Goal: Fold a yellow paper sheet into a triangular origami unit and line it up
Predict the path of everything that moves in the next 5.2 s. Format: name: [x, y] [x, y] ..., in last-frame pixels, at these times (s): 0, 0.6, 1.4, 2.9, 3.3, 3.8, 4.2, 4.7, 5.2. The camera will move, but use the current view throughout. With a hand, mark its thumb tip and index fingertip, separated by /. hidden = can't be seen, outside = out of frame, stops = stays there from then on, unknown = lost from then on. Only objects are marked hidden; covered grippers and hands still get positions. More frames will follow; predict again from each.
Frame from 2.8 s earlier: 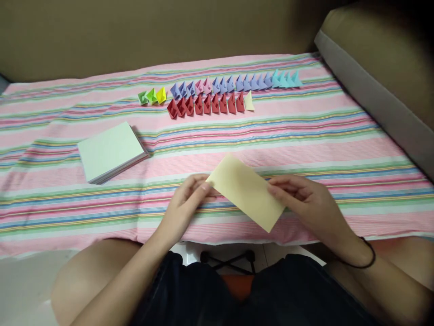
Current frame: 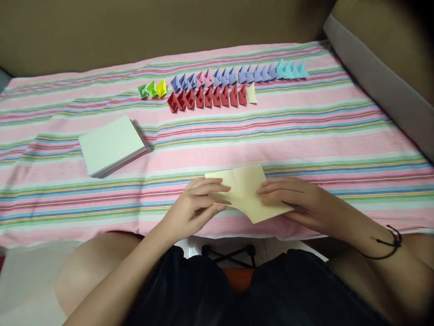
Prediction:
pale yellow paper sheet: [248, 192] [238, 185] [239, 191] [238, 195] stops
left hand: [223, 206]/[232, 210] [211, 187]/[199, 206] [241, 222]/[250, 203] [253, 226]/[245, 199] [253, 225]/[244, 197] stops
right hand: [278, 207]/[262, 205] [264, 182]/[265, 186] [261, 190]/[262, 166] [259, 209]/[245, 193] [256, 213]/[244, 195] [255, 214]/[245, 193] [254, 212]/[246, 193] stops

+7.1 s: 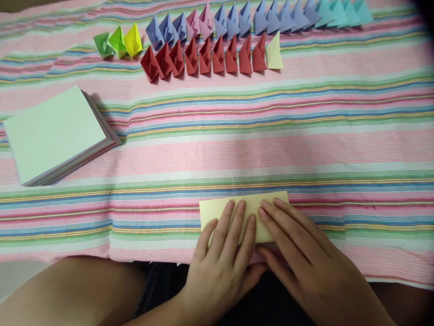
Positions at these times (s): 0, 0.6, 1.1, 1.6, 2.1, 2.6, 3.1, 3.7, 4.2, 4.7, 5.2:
left hand: [263, 256]/[255, 218] [264, 257]/[255, 217] [265, 256]/[251, 213] [264, 261]/[251, 214] [254, 254]/[249, 213] [252, 253]/[250, 208] [244, 245]/[249, 208] [246, 252]/[249, 207] [249, 251]/[251, 208] [240, 275]/[250, 213] [232, 222]/[247, 214]
right hand: [268, 245]/[259, 217] [268, 245]/[258, 216] [266, 243]/[259, 214] [267, 247]/[255, 221] [266, 247]/[255, 220] [266, 249]/[254, 221] [253, 278]/[246, 235] unknown

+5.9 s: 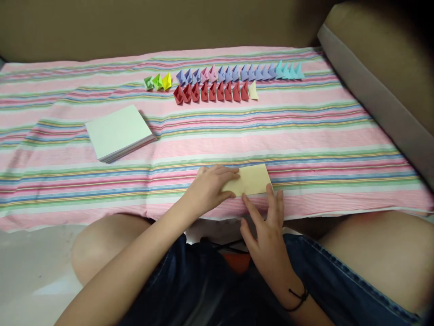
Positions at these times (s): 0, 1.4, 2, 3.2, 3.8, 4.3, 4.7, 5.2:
pale yellow paper sheet: [240, 181] [239, 182] [240, 179] [240, 177] [250, 181] [257, 192] [269, 168] [249, 170]
left hand: [234, 192]/[240, 177] [233, 212]/[237, 190] [233, 196]/[240, 184] [233, 195]/[243, 187] [239, 173]/[242, 177] [246, 178]/[251, 182] [216, 155]/[214, 161] [239, 176]/[234, 169]
right hand: [247, 219]/[242, 197] [248, 198]/[239, 191] [247, 192]/[236, 179] [256, 197]/[245, 189] [287, 163]/[279, 150] [270, 175]/[264, 177] [292, 155]/[288, 157] [269, 165]/[267, 162]

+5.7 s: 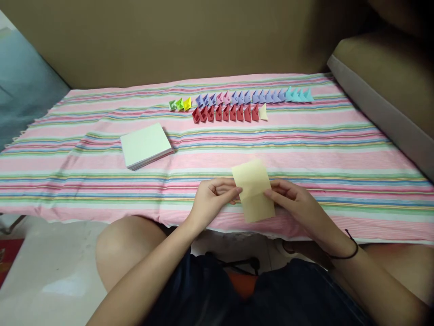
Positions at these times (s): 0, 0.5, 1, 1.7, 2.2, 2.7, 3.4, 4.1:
pale yellow paper sheet: [253, 190] [252, 201] [279, 211] [249, 204] [247, 196] [253, 190] [253, 190] [260, 198]
left hand: [245, 189]/[242, 187] [242, 189]/[239, 187] [261, 200]/[260, 200] [242, 187]/[242, 184] [249, 196]/[247, 188] [243, 188]/[231, 173] [235, 181]/[242, 178] [246, 191]/[249, 193]
right hand: [265, 191]/[261, 189] [259, 196]/[256, 195] [257, 201]/[260, 219] [268, 190]/[257, 197] [261, 201]/[255, 200] [262, 196]/[261, 202] [272, 191]/[266, 183] [261, 202]/[258, 191]

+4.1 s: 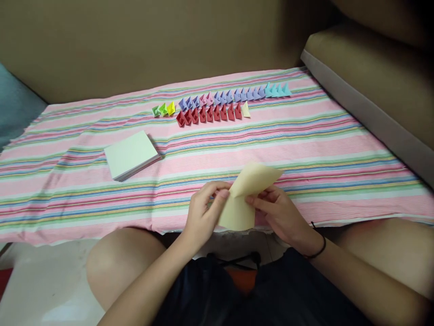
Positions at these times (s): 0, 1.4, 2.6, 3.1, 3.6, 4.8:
pale yellow paper sheet: [245, 195] [230, 202] [240, 199] [233, 201] [253, 199] [242, 190]
left hand: [230, 190]/[235, 191] [222, 192]/[226, 194] [234, 195]/[238, 193] [225, 192]/[230, 196] [215, 186]/[219, 191] [238, 197]/[230, 173]
right hand: [246, 199]/[243, 189] [272, 179]/[268, 181] [257, 191]/[252, 193] [273, 181]/[269, 183] [268, 186]/[266, 188] [249, 206]/[246, 178]

